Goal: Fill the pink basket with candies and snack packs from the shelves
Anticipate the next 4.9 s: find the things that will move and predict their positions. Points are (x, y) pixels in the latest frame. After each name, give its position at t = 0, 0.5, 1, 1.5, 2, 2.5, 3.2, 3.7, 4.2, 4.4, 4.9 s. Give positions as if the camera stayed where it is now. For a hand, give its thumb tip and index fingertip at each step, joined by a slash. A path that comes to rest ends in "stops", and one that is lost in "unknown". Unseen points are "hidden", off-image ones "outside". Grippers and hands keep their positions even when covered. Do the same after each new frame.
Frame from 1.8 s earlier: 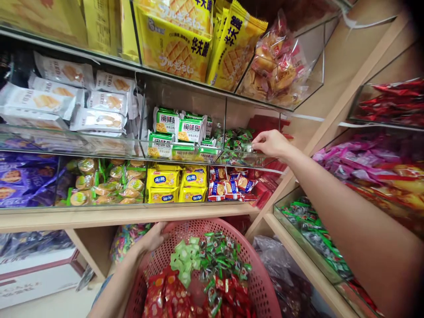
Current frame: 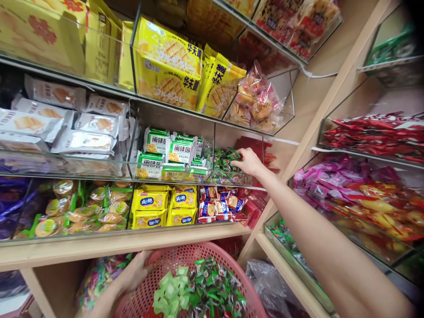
pink plastic basket: (191, 306) (186, 317) outside outside outside (187, 309) (187, 304) (187, 311) (188, 308) (189, 306) (187, 310)
green wrapped candy: (236, 157) (243, 150) (227, 255) (219, 256) hidden hidden hidden hidden hidden hidden hidden
small bunch of green wrapped candies: hidden hidden hidden hidden hidden hidden (234, 170) (247, 157) (255, 160) (241, 159) (231, 162)
right hand: (233, 162)/(235, 152) (240, 152)/(243, 148) (230, 258)/(227, 247) (219, 256)/(220, 251) (216, 256)/(218, 254) (226, 229)/(225, 231) (230, 180)/(235, 177) (249, 151)/(249, 153) (248, 152)/(250, 149) (233, 165)/(236, 160) (223, 166)/(232, 165)

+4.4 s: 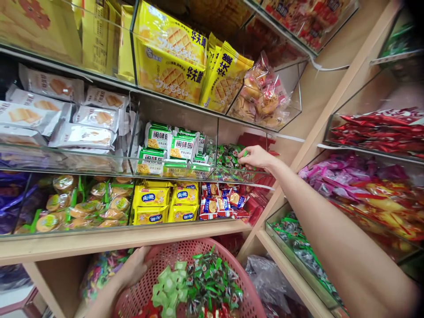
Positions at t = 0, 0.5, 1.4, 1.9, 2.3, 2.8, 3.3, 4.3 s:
pink plastic basket: (189, 300) (188, 304) outside outside outside outside outside (186, 315)
small bunch of green wrapped candies: (244, 155) (233, 158) (249, 279) (245, 281) (249, 283) (237, 287) (235, 290) hidden
right hand: (236, 161)/(239, 157) (226, 163)/(234, 162) (245, 286)/(243, 276) (242, 286)/(243, 279) (247, 285)/(248, 285) (244, 296)/(236, 288) (240, 296)/(234, 284) (229, 264)/(229, 247)

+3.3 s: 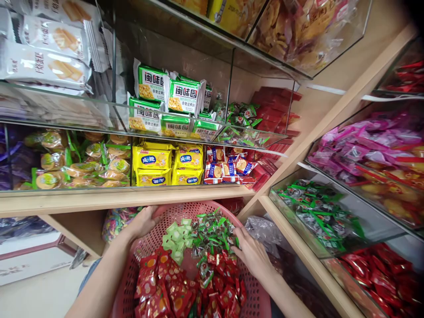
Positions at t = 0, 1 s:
right hand: (238, 245)/(233, 236) (230, 222)/(231, 208)

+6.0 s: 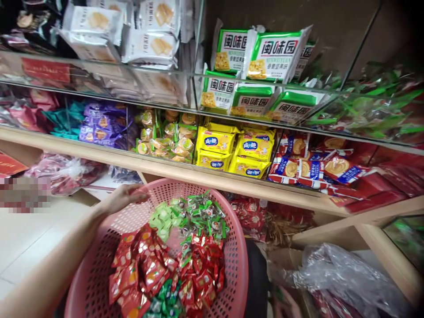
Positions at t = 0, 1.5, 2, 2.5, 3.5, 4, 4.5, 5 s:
pink plastic basket: (166, 254) (193, 225) (191, 222) (194, 219) (192, 228) (188, 241) stops
handful of green wrapped candies: hidden hidden outside outside outside (265, 216) (242, 205) (233, 203)
left hand: (148, 195)/(148, 195) (172, 190)/(175, 190) (171, 190)/(173, 192) (173, 190)/(177, 185) (171, 190)/(176, 186) (171, 190)/(172, 191) stops

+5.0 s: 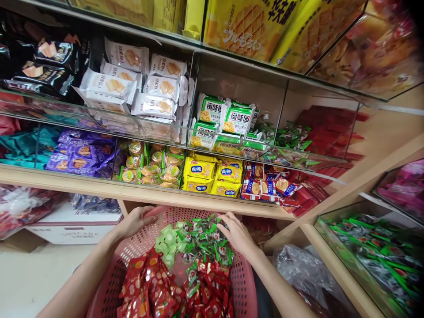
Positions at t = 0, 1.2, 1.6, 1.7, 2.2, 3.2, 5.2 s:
pink plastic basket: (176, 270) (177, 269) (177, 256) (178, 255) (177, 254) (177, 254) (173, 270)
right hand: (220, 225)/(217, 220) (229, 244)/(234, 223) (271, 206)/(271, 186) (300, 163)/(301, 148) (274, 159)/(276, 150) (269, 162)/(272, 142) unknown

